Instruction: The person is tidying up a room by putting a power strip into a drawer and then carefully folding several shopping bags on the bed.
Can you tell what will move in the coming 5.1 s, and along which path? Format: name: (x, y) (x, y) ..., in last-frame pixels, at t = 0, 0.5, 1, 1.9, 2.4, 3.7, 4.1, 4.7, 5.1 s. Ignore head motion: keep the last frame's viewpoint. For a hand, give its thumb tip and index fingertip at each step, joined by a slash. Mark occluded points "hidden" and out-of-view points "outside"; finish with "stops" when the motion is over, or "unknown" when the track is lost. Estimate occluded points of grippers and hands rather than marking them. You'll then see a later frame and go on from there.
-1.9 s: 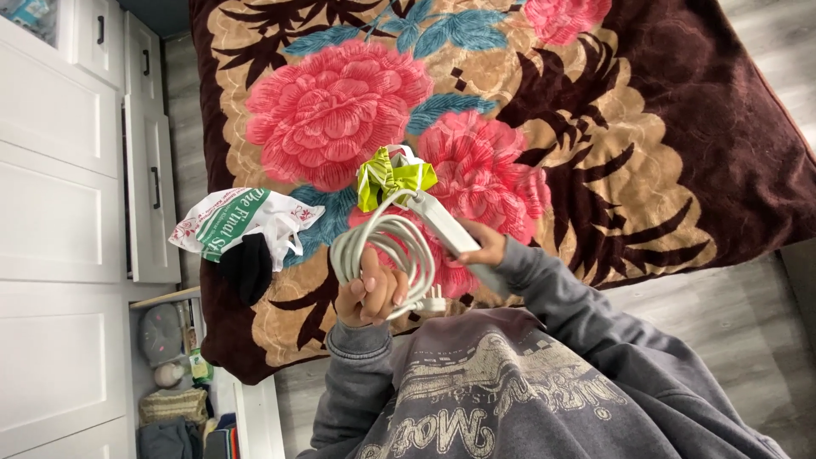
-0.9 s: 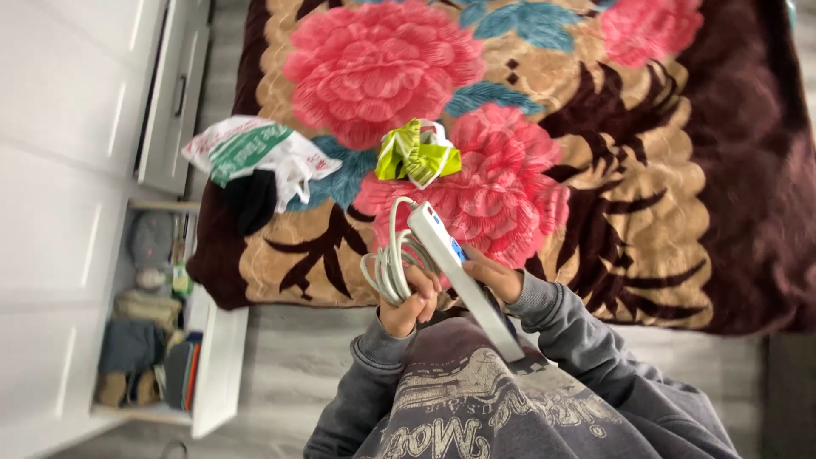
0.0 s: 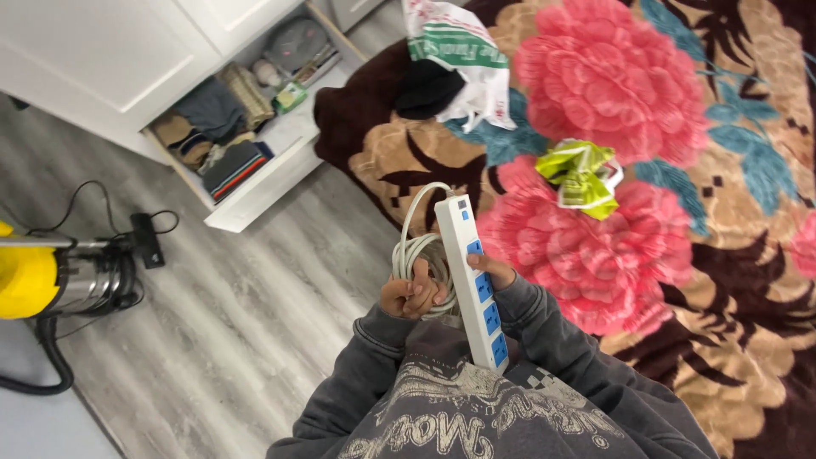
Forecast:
white power strip with coiled cord: (471, 283) (342, 263) (281, 177) (230, 24) (299, 33) (350, 71) stops
left hand: (418, 287)/(413, 291) (310, 265)/(307, 256) (280, 183)/(264, 181) (236, 30)/(230, 42) (299, 36)/(298, 55) (356, 75)/(337, 90) (336, 104)/(336, 103) (343, 72)/(345, 71) (398, 124)/(400, 108)
right hand: (465, 260)/(460, 265) (318, 247)/(339, 246) (267, 165)/(284, 161) (324, 68)/(322, 71) (392, 116)/(424, 106) (414, 187)/(420, 198) (406, 166)/(424, 172) (391, 128)/(419, 115) (389, 214)/(391, 212)

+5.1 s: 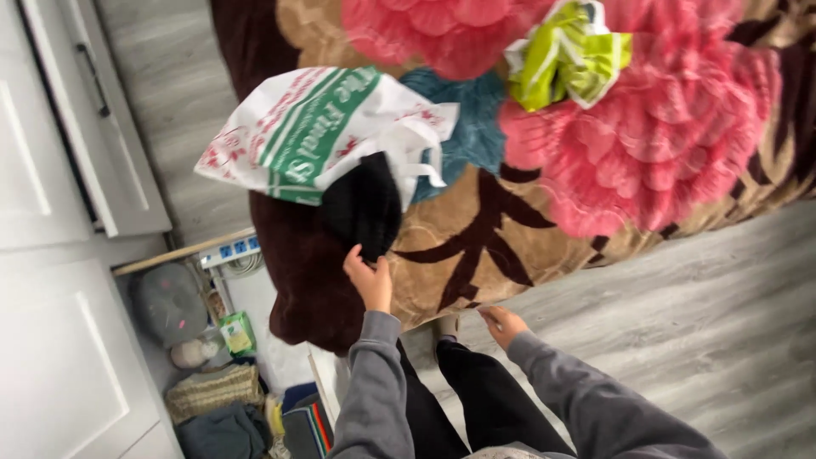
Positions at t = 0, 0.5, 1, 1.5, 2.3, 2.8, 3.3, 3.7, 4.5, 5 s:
black knit beanie: (362, 208) (378, 204) (502, 327) (594, 376) outside (742, 392) outside outside outside outside
left hand: (382, 260)/(358, 245) (399, 247)/(386, 247) (477, 334)/(477, 319) (573, 371)/(569, 353) (781, 414)/outside (734, 362)/(740, 355) outside outside outside outside
right hand: (484, 318)/(478, 310) (550, 352)/(542, 341) (560, 297)/(542, 288) (663, 414)/(678, 362) outside outside outside outside outside outside

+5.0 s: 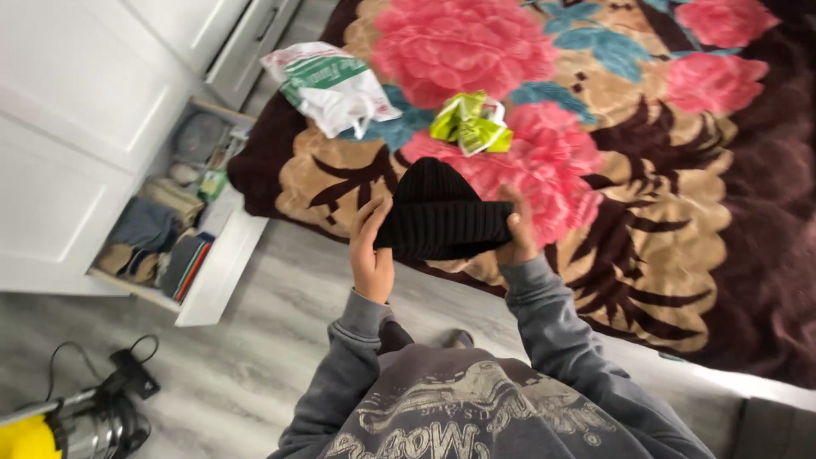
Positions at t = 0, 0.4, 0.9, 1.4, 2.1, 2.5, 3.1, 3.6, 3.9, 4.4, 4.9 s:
black knit beanie: (441, 214) (367, 215) (310, 228) (264, 259) (236, 217) (237, 207) (219, 200) (233, 209) stops
left hand: (376, 235)/(389, 199) (286, 250)/(308, 230) (205, 265)/(209, 235) (190, 289)/(188, 273) (172, 239)/(184, 222) (178, 209)/(159, 205) (150, 197)/(144, 197) (194, 211)/(184, 214) (199, 229)/(195, 228) (195, 197)/(198, 197) (246, 184)/(251, 183)
right hand: (513, 216)/(508, 187) (403, 213)/(406, 199) (305, 202)/(294, 169) (224, 213)/(213, 209) (197, 188)/(201, 172) (212, 184)/(209, 161) (193, 167)/(193, 159) (210, 178)/(218, 170) (207, 155)/(217, 149) (310, 108)/(332, 90) (337, 111)/(358, 122)

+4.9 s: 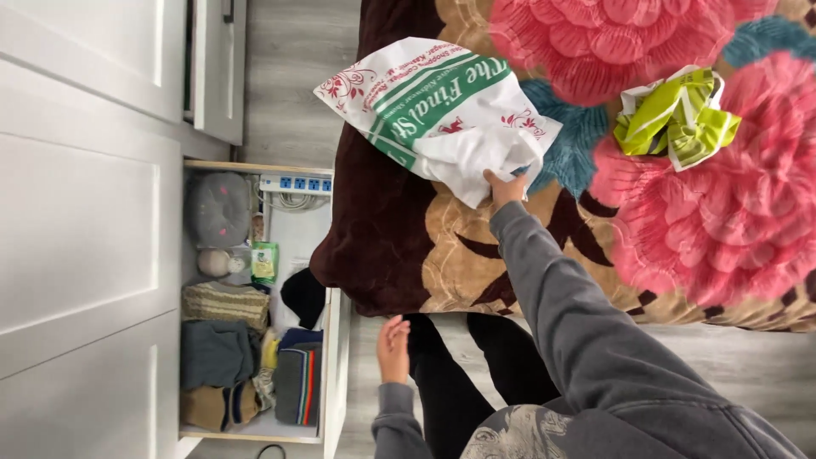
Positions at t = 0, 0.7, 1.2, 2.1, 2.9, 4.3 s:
white shopping bag with green band: (440, 112) (514, 197) (640, 306) (522, 286) (619, 285) (740, 379)
left hand: (402, 328)/(400, 317) (517, 339)/(528, 280) (596, 329)/(589, 256) (612, 324)/(615, 296) (719, 439)/(673, 432) (764, 414)/(784, 403)
right hand: (487, 168)/(512, 169) (607, 323)/(589, 313) outside (619, 342)/(614, 331) outside/(814, 391) outside

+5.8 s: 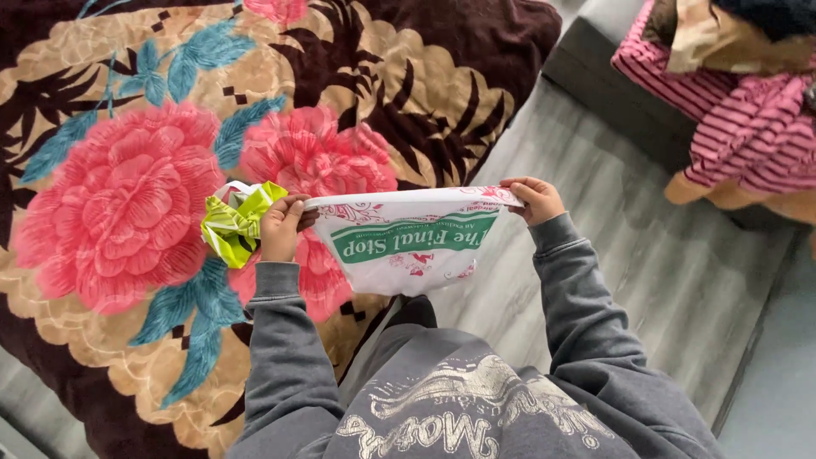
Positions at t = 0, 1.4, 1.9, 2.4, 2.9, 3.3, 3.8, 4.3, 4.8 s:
white shopping bag with green band: (411, 237) (371, 178) (365, 178) (355, 165) (363, 171) (368, 178) (395, 191) (388, 186) (381, 180)
left hand: (300, 202)/(307, 196) (385, 254)/(380, 249) (376, 219)/(352, 215) (371, 175)/(361, 158) (333, 234)/(326, 218) (357, 244)/(365, 222) (367, 252)/(373, 261) (349, 225)/(353, 232) (389, 180)/(380, 162)
right hand: (509, 185)/(503, 182) (443, 140)/(437, 142) (370, 102)/(368, 105) (363, 165)/(348, 150) (430, 139)/(414, 126) (429, 153)/(407, 155) (448, 153)/(454, 155) (430, 142)/(435, 146) (395, 160)/(383, 149)

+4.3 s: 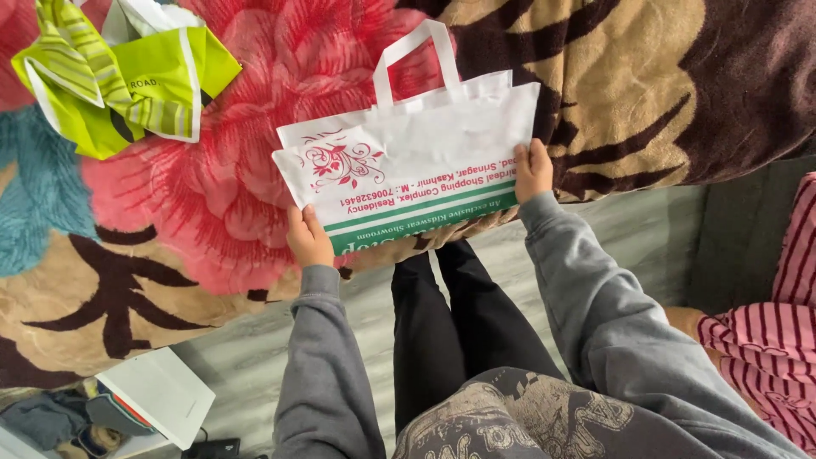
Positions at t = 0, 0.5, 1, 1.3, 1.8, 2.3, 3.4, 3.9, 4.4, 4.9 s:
white shopping bag with green band: (411, 166) (404, 161) (402, 155) (403, 155) (404, 158) (404, 162) (409, 139) (408, 141) (398, 146) (399, 150)
left hand: (310, 208)/(311, 217) (414, 179)/(420, 147) (352, 158)/(337, 124) (320, 174)/(303, 140) (320, 228)/(340, 211) (321, 215)/(337, 195) (307, 178)/(308, 181) (297, 177)/(300, 184) (307, 178)/(279, 158) (426, 155)/(433, 122)
right hand: (520, 145)/(521, 156) (447, 154)/(443, 123) (435, 127)/(439, 89) (469, 107)/(475, 71) (530, 151)/(506, 143) (511, 144)/(486, 137) (565, 118)/(527, 114) (524, 105)/(519, 110) (496, 110)/(508, 107) (452, 138)/(446, 107)

